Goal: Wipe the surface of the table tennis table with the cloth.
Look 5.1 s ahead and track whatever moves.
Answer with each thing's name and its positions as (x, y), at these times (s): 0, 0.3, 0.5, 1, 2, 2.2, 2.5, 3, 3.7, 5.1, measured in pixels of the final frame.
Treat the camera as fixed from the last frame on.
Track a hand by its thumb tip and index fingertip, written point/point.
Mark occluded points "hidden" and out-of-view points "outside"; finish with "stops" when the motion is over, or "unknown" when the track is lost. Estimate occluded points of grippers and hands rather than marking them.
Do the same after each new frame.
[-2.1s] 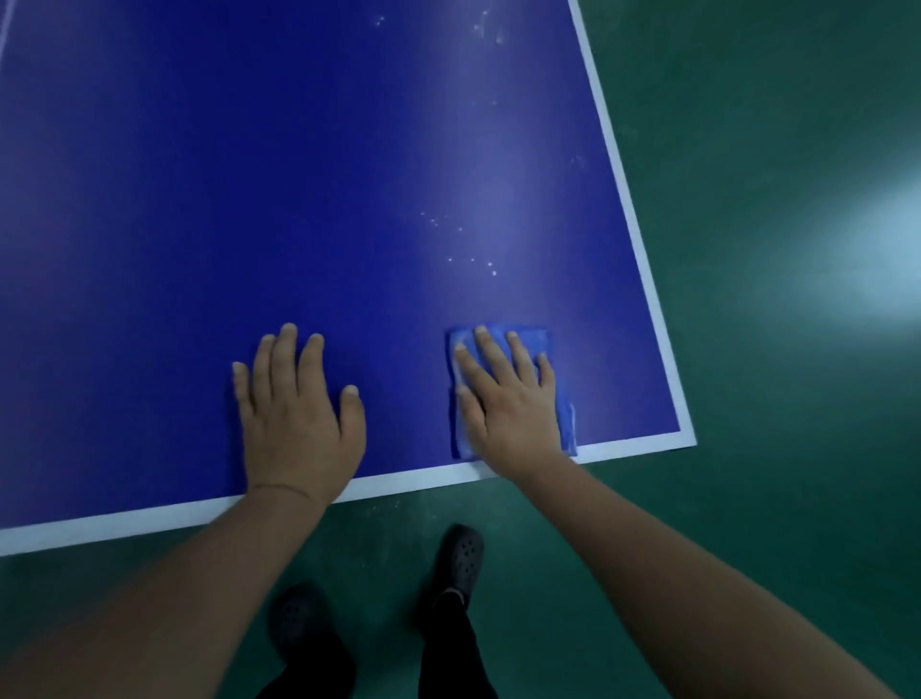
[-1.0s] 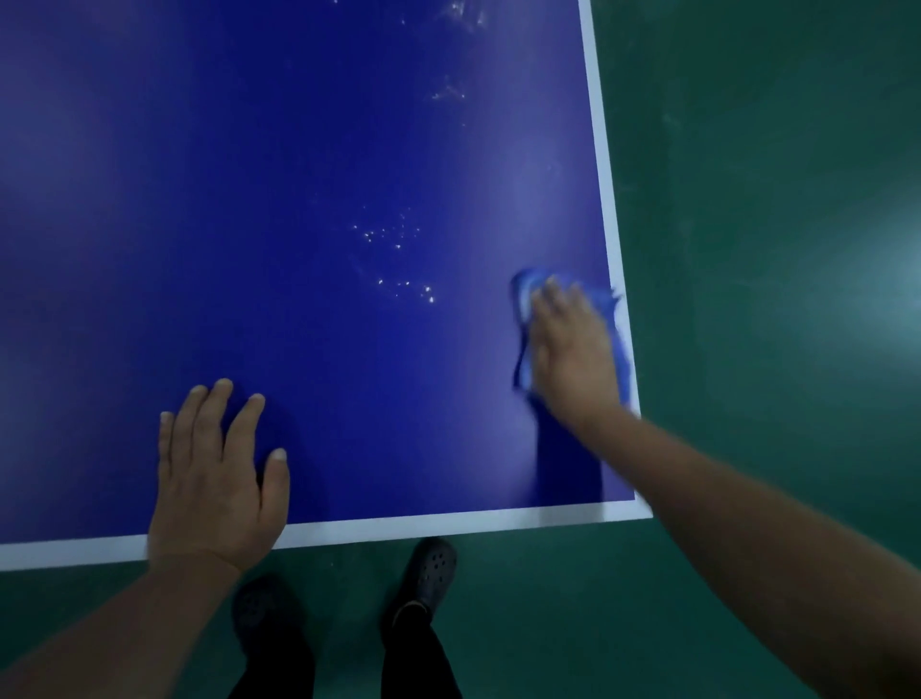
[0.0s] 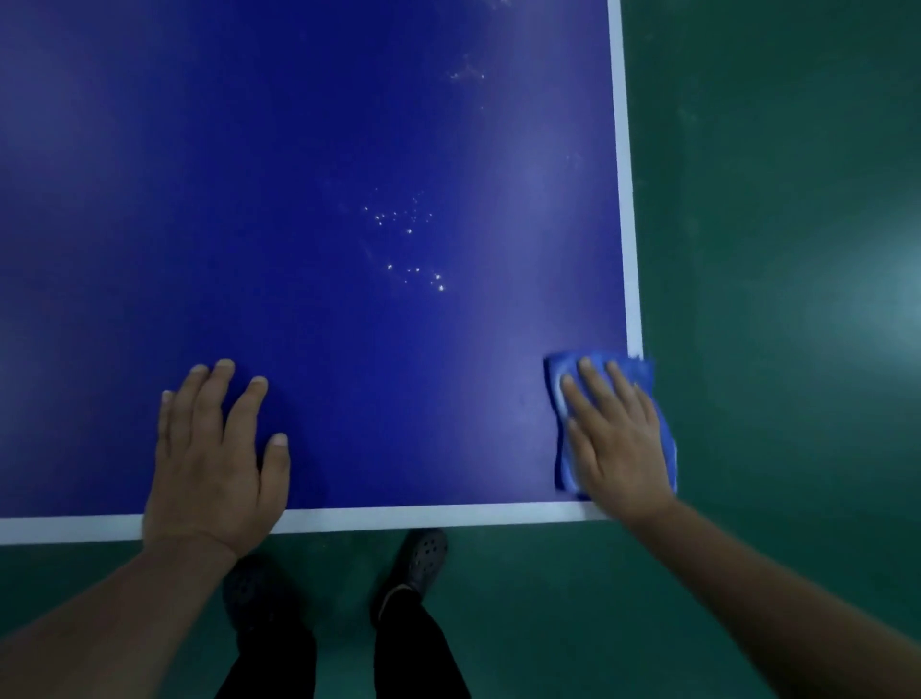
blue cleaning cloth: (610, 424) (554, 429) (536, 403) (273, 296) (601, 248) (612, 435) (560, 355) (587, 394) (477, 178) (209, 186)
left hand: (275, 434)/(249, 385) (273, 432)/(247, 385) (272, 431)/(247, 386) (258, 426)/(215, 376) (265, 434)/(241, 388) (267, 433)/(243, 389) (267, 431)/(243, 383) (269, 434)/(244, 383) (351, 339)/(294, 334) (355, 341)/(302, 338)
right hand: (576, 413)/(569, 377) (518, 409)/(525, 371) (496, 397)/(496, 360) (217, 301)/(210, 252) (573, 234)/(579, 204) (577, 423)/(578, 390) (528, 329)/(543, 295) (551, 379)/(555, 344) (435, 189)/(414, 160) (160, 208)/(112, 172)

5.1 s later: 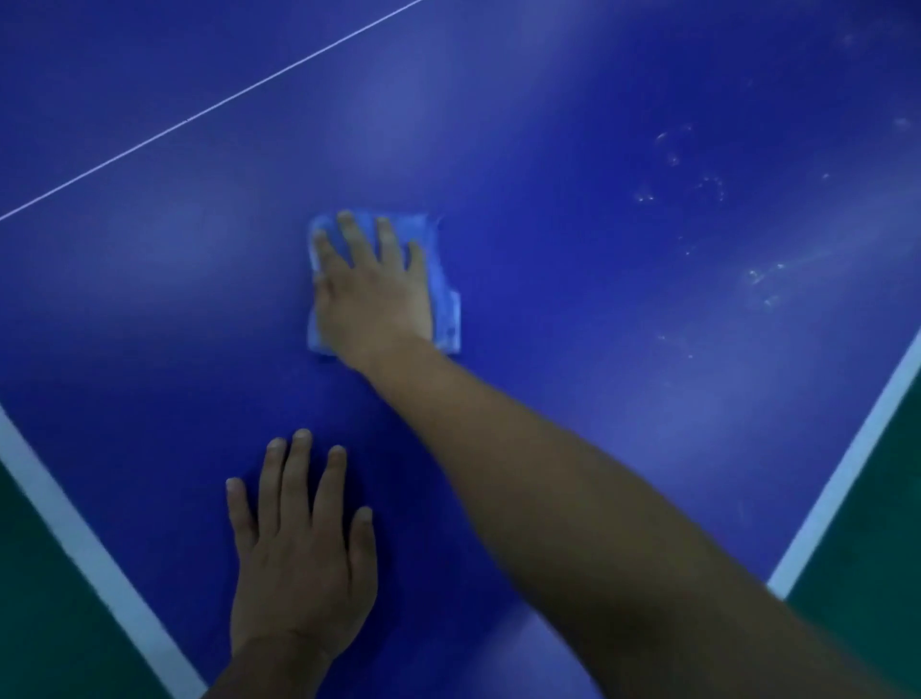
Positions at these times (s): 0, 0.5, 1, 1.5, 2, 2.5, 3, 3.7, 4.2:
blue cleaning cloth: (380, 284) (617, 351) (760, 457) (773, 477) (802, 427) (820, 398) (795, 291) outside (749, 303)
left hand: (360, 510)/(330, 456) (363, 509)/(330, 453) (360, 511)/(327, 451) (358, 507)/(324, 452) (442, 514)/(381, 454) (623, 435)/(559, 397) (629, 433)/(579, 393) stops
right hand: (327, 279)/(324, 232) (589, 328)/(610, 286) (720, 425)/(731, 385) (735, 440)/(752, 397) (764, 399)/(770, 356) (772, 396)/(748, 359) (771, 285)/(765, 244) outside (714, 291)/(699, 271)

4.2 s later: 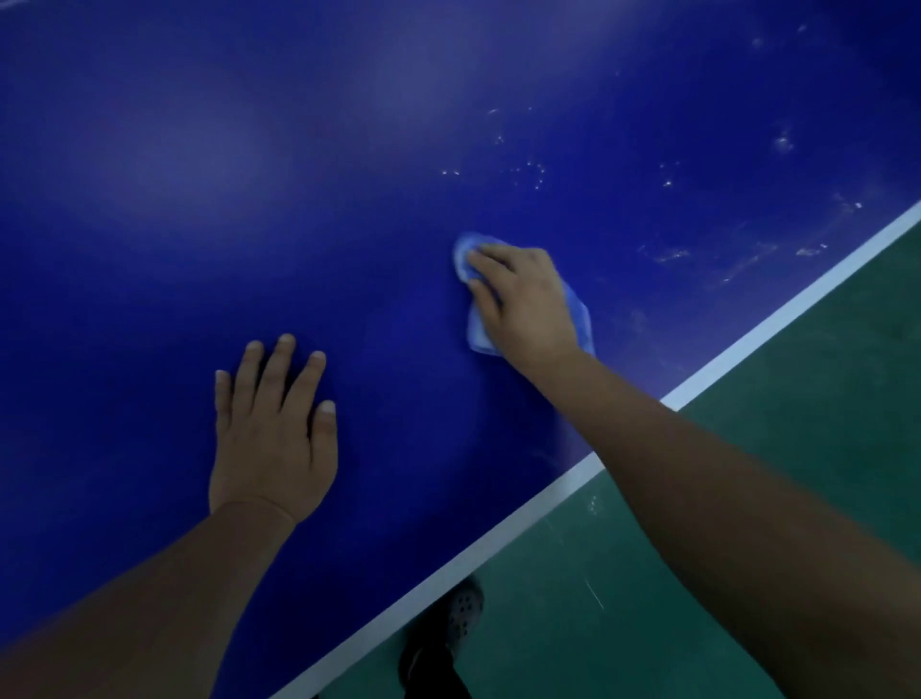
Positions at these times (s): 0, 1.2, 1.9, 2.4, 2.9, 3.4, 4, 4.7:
blue cleaning cloth: (520, 298) (511, 289) (490, 325) (450, 281) (482, 103) (527, 50) (518, 193) (567, 366)
left hand: (322, 399)/(309, 354) (322, 399)/(309, 353) (318, 399)/(309, 354) (323, 405)/(317, 365) (330, 364)/(313, 355) (385, 280)/(345, 270) (392, 283)/(348, 266) (412, 518)/(359, 484)
right hand: (478, 279)/(478, 257) (478, 269)/(486, 236) (443, 321)/(443, 297) (411, 289)/(388, 265) (451, 96)/(437, 67) (495, 58)/(476, 29) (475, 202)/(451, 168) (541, 400)/(492, 384)

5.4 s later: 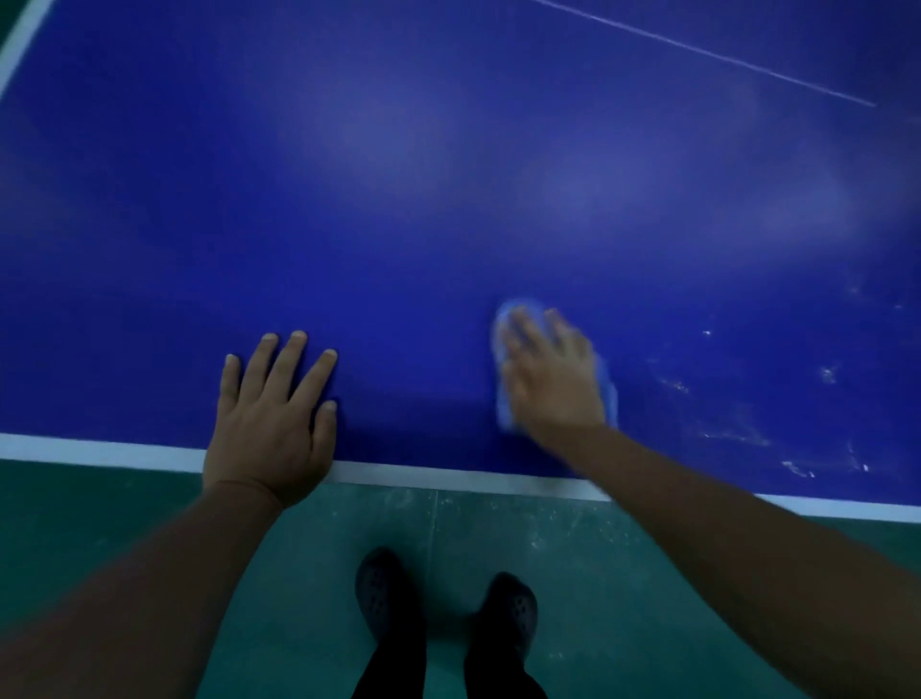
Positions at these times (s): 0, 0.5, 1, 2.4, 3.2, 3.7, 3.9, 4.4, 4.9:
blue cleaning cloth: (553, 372) (486, 280) (627, 136) (608, 61) (781, 110) (745, 107) (652, 191) (711, 283) (641, 286)
left hand: (329, 401)/(321, 356) (387, 334)/(371, 309) (531, 180)/(512, 153) (581, 160)/(550, 148) (581, 158)/(551, 144) (583, 157)/(552, 140) (582, 155)/(552, 140) (587, 151)/(558, 134) (534, 315)/(491, 290)
right hand: (510, 357)/(506, 327) (449, 278)/(430, 258) (601, 119)/(596, 100) (592, 44)/(601, 25) (770, 86)/(781, 72) (728, 79)/(733, 59) (632, 199)/(604, 183) (679, 288)/(655, 263) (621, 297)/(588, 285)

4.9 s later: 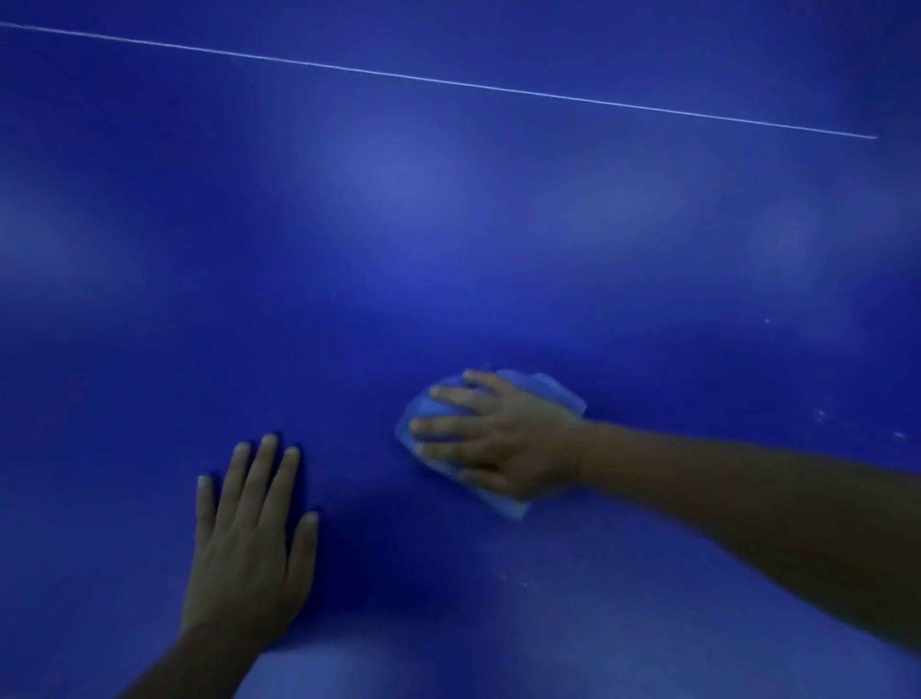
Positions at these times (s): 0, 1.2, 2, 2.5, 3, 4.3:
blue cleaning cloth: (492, 435) (616, 434) (384, 697) (384, 652) (492, 651) outside
left hand: (315, 503)/(292, 453) (309, 519)/(293, 452) (217, 657)/(223, 568) (213, 656)/(219, 566) (221, 659)/(228, 572) outside/(446, 620)
right hand: (457, 457)/(428, 433) (571, 408)/(577, 366) outside/(311, 649) (329, 665)/(318, 601) (431, 640)/(444, 573) outside

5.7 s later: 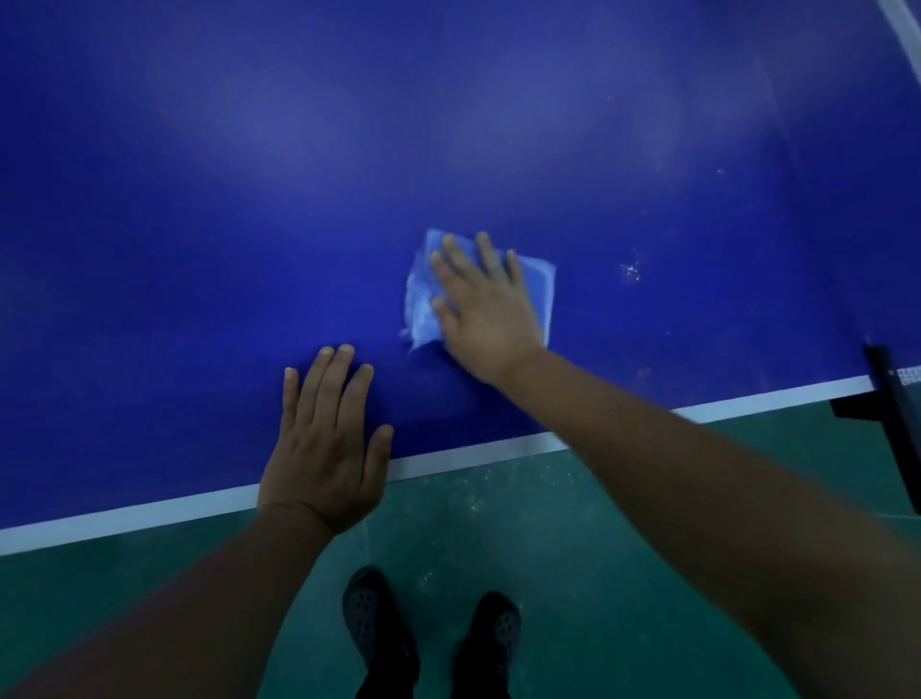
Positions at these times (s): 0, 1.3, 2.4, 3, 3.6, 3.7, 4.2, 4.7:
blue cleaning cloth: (479, 293) (623, 362) (614, 164) (589, 94) (571, 9) outside outside outside
left hand: (383, 422)/(360, 373) (259, 438)/(245, 391) (503, 144)/(476, 134) (497, 92)/(464, 83) (494, 101)/(466, 86) stops
right hand: (436, 298)/(435, 254) (583, 346)/(589, 306) (579, 166)/(555, 145) (557, 106)/(534, 81) outside outside outside outside

